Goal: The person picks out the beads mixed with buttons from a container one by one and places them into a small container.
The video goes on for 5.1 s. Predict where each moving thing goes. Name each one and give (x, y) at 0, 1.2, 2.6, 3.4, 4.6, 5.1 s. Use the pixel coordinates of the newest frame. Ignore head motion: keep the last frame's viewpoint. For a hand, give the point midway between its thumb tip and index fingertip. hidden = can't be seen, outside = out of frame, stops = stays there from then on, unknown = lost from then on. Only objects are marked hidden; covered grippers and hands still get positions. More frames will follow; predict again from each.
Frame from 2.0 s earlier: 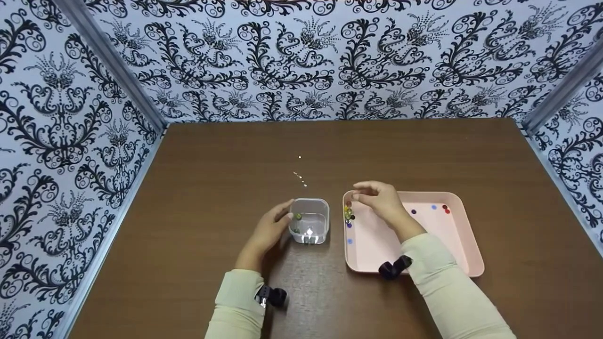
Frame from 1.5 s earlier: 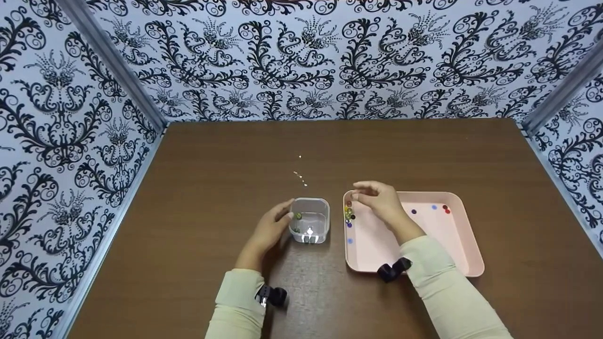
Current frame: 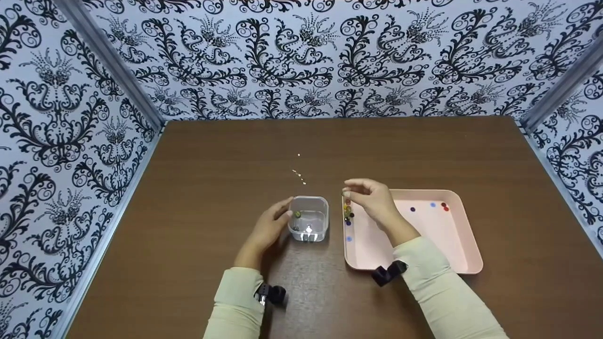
green glass bead: (346, 193) (333, 197) (318, 201) (311, 206) (308, 214) (307, 215)
right hand: (346, 192) (335, 197) (318, 203) (312, 207) (307, 215) (305, 218)

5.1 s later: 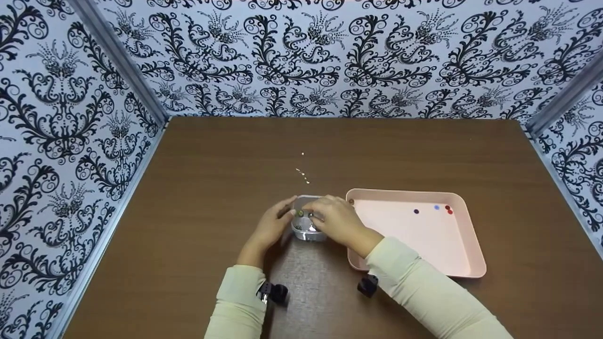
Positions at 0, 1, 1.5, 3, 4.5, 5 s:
right hand: (309, 217) (309, 210) (313, 206) (337, 189) (360, 186) (362, 189)

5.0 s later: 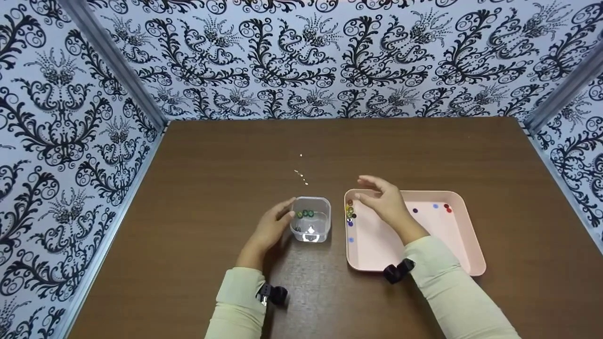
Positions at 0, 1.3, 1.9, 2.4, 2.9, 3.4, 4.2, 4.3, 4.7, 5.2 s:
right hand: (360, 189) (355, 203) (355, 208) (355, 212) (353, 214) stops

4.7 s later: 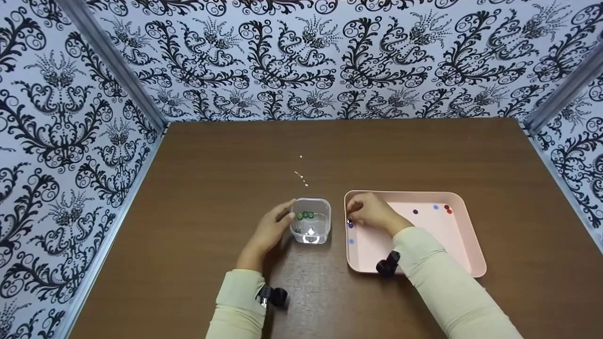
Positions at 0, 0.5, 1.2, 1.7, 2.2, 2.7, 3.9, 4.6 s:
light green glass bead: (349, 217) (348, 216) (350, 211) (350, 205) (352, 201) (351, 200) (344, 198) (338, 199)
right hand: (352, 219) (352, 218) (352, 212) (353, 208) (353, 202) (351, 202) (346, 201) (340, 201)

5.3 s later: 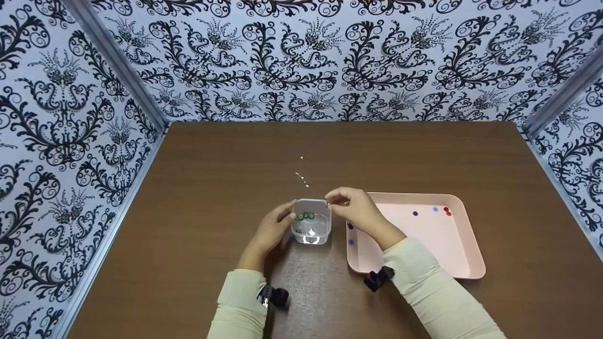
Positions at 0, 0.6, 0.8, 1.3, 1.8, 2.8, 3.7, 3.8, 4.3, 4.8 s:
light green glass bead: (329, 204) (319, 211) (317, 213) (315, 215) (314, 217) hidden hidden hidden hidden hidden
right hand: (329, 206) (318, 213) (316, 215) (314, 217) (312, 220) (310, 212) (325, 200) (327, 198) (339, 188) (347, 183)

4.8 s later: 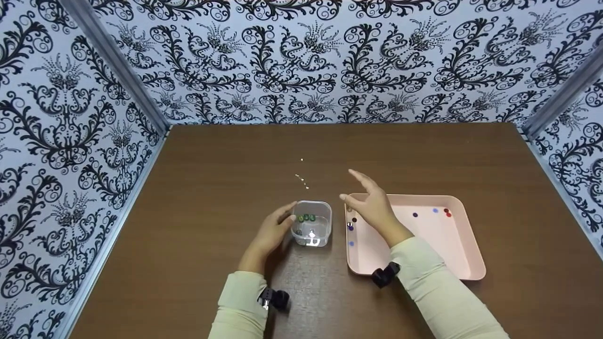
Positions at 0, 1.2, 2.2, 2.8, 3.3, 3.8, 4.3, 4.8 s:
right hand: (347, 185) (357, 192) (354, 205) (352, 209) stops

